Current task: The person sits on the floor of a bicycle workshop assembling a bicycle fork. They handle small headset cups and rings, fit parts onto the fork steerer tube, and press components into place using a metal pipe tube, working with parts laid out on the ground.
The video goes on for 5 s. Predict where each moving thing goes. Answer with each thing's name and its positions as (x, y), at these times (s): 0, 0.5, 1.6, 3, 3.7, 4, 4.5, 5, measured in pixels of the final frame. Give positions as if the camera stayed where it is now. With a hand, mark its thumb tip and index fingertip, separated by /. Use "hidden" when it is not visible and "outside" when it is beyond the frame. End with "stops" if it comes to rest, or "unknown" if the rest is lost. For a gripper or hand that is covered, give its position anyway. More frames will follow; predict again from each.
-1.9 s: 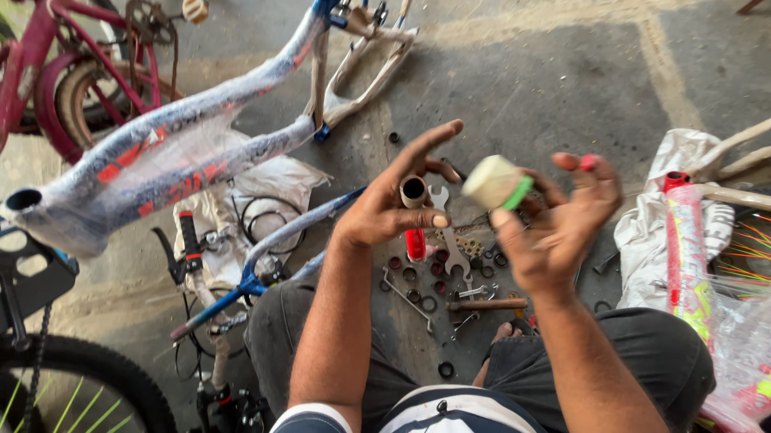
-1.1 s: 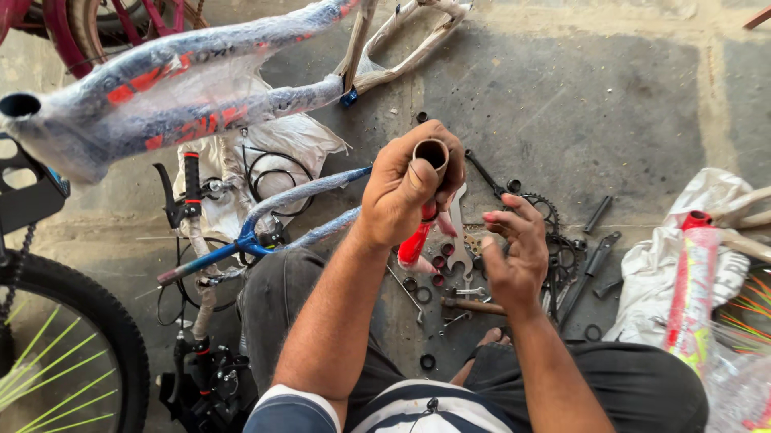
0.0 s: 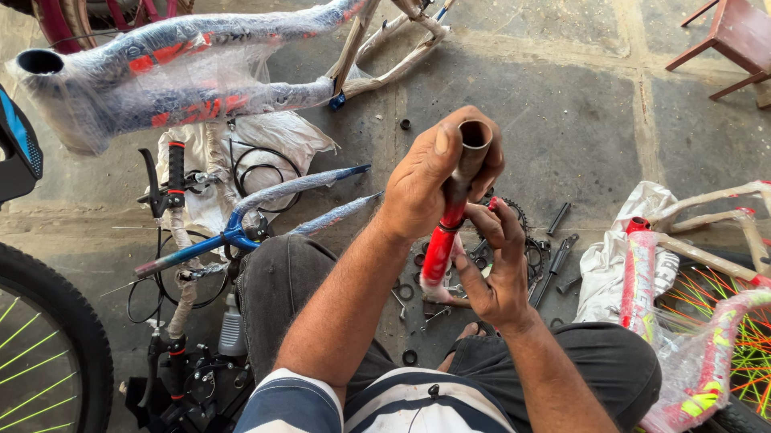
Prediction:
red bicycle fork: (448, 229) (453, 224) (463, 219) (457, 213) (450, 214) (454, 214) (457, 214) (450, 217)
left hand: (447, 133)/(489, 161) (447, 123)/(482, 138) (480, 125)/(504, 120) (470, 114)/(487, 103) (454, 107)/(472, 100) (460, 110)/(481, 103) (453, 108)/(463, 98) (455, 105)/(478, 98)
right hand: (463, 256)/(499, 201) (474, 271)/(520, 206) (446, 263)/(499, 208) (469, 237)/(480, 201) (446, 252)/(474, 203) (457, 249)/(488, 193) (436, 272)/(473, 213) (449, 257)/(491, 204)

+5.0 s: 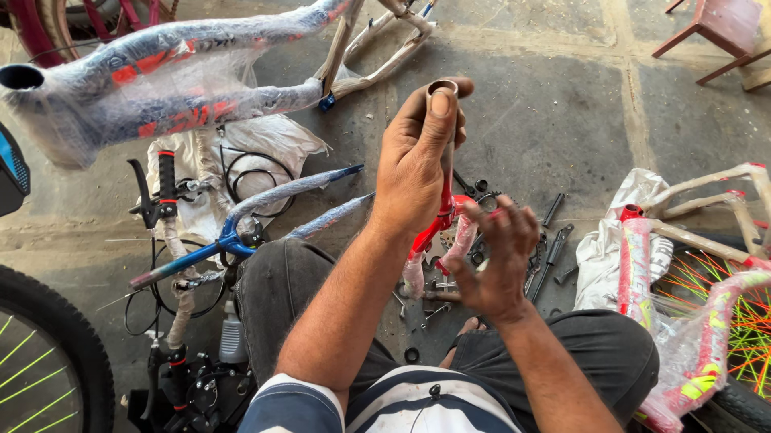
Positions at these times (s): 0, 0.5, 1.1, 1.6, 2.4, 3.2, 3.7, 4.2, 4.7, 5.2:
red bicycle fork: (445, 214) (453, 215) (462, 199) (456, 199) (465, 197) (450, 226) (443, 206) (373, 147) (301, 201) (293, 215)
left hand: (444, 101)/(467, 94) (479, 123)/(471, 110) (484, 129)/(494, 105) (477, 119)/(451, 109) (499, 141)/(482, 116) (507, 164)/(494, 109) (479, 131)/(456, 86) (295, 82)/(274, 84) (197, 196)/(210, 214) (224, 197)/(189, 230)
right hand: (446, 253)/(485, 199) (442, 256)/(486, 200) (455, 249)/(500, 190) (419, 272)/(472, 217) (455, 232)/(503, 161) (442, 256)/(493, 184) (421, 275)/(485, 210) (493, 276)/(556, 237) (516, 258)/(582, 224) (524, 268)/(582, 233)

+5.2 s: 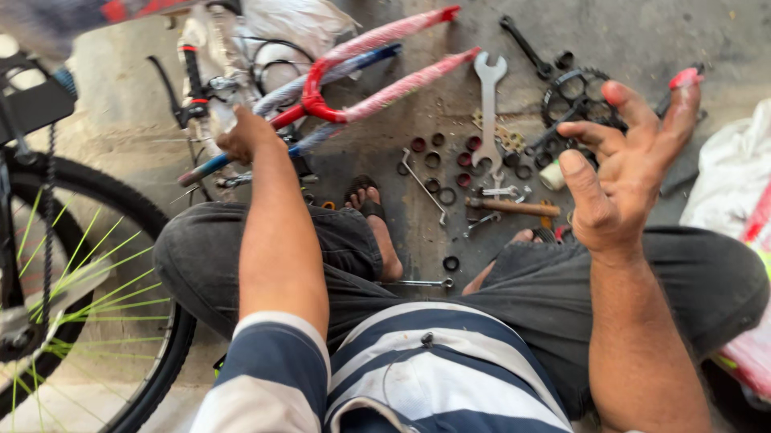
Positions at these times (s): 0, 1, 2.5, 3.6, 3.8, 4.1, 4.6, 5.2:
metal headset bearing ring: hidden hidden (476, 144) (476, 148) (480, 151) (488, 155) (471, 168) (477, 168)
left hand: (223, 82)/(200, 120) (485, 167)/(485, 169) (465, 148)/(481, 109) (465, 156)/(479, 121) (465, 155)/(479, 121) (472, 159)/(486, 124) (462, 192)/(479, 139) (461, 187)/(485, 138)
right hand: (571, 156)/(680, 97) (678, 130)/(718, 85) (626, 305)/(627, 154) (434, 260)/(523, 177) (422, 250)/(502, 177) (543, 299)/(557, 150) (499, 196)/(576, 122) (467, 241)/(552, 198)

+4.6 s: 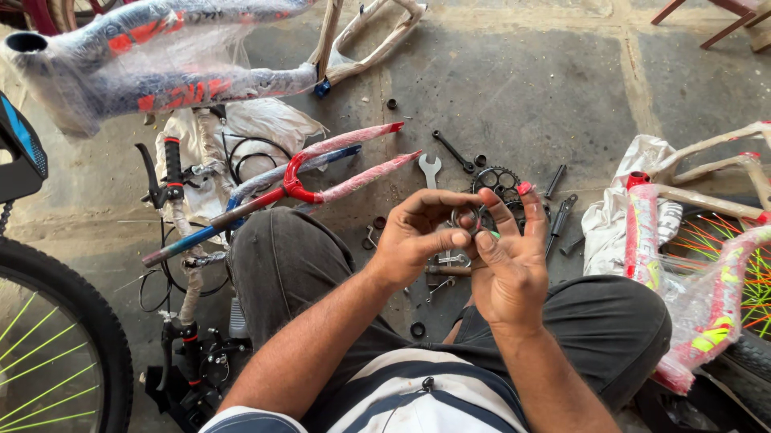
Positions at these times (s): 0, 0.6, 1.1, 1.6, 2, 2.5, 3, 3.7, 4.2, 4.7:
left hand: (462, 237)/(467, 201) (457, 235)/(467, 202) (456, 229)/(462, 194) (453, 222)/(465, 190) (454, 222)/(465, 193) (461, 233)/(465, 199) (458, 232)/(467, 200) (450, 224)/(459, 194) (453, 225)/(458, 196) (458, 229)/(468, 201)
right hand: (488, 237)/(525, 189) (462, 281)/(527, 232) (461, 272)/(510, 230) (476, 252)/(493, 216) (472, 258)/(504, 220) (484, 249)/(530, 196) (464, 259)/(522, 218) (481, 272)/(537, 226) (459, 298)/(530, 237) (466, 281)/(529, 225)

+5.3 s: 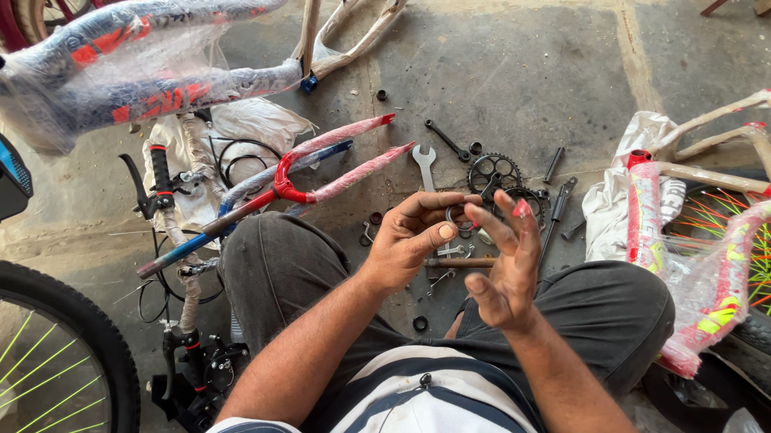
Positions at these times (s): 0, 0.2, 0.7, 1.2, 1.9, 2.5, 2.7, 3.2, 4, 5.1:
metal headset bearing ring: (460, 218) (458, 215) (462, 225) (462, 220) (463, 224) (462, 220) (464, 222) (466, 226) (463, 226) (437, 200)
left hand: (450, 229)/(458, 198) (450, 228)/(456, 197) (449, 235)/(462, 202) (451, 232)/(458, 201) (451, 235)/(462, 204) (451, 234)/(459, 202) (457, 239)/(463, 203) (454, 237)/(463, 208) (452, 238)/(458, 204) (441, 216)/(433, 176)
right hand: (473, 282)/(530, 208) (476, 278)/(532, 219) (473, 254)/(534, 193) (472, 267)/(532, 212) (467, 264)/(532, 206) (457, 273)/(522, 223) (481, 262)/(537, 210) (449, 270)/(518, 228) (458, 290)/(526, 233) (521, 246)/(597, 207)

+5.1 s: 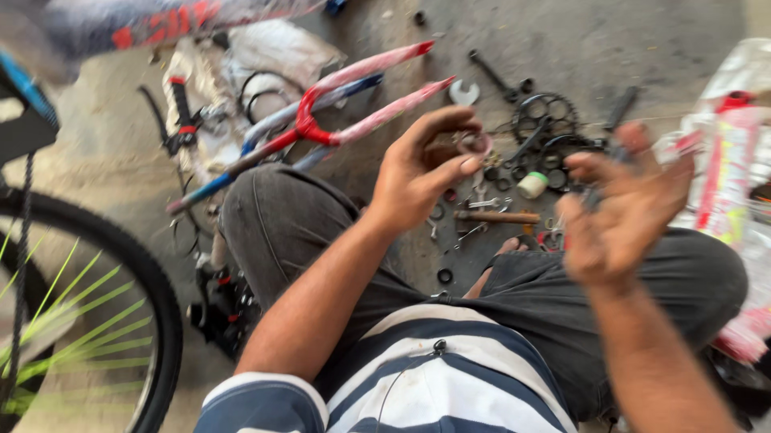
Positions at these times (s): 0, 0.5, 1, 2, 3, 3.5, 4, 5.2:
metal headset bearing ring: (472, 143) (398, 160) (360, 169) stops
metal headset bearing ring: (391, 185) (391, 185) (418, 174) (539, 127) (526, 161) (536, 179) (531, 175) (529, 177)
left hand: (476, 164)/(470, 113) (383, 174)/(378, 160) (391, 179)/(392, 175) (503, 134)/(517, 103) (513, 177)/(520, 137) (516, 193)/(539, 148) (516, 185)/(531, 143) (513, 190)/(530, 148)
right hand: (568, 203)/(679, 160) (548, 162)/(615, 112) (533, 164)/(581, 110) (554, 200)/(649, 136) (514, 226)/(621, 183) (538, 212)/(646, 150) (513, 212)/(566, 169) (515, 226)/(603, 177)

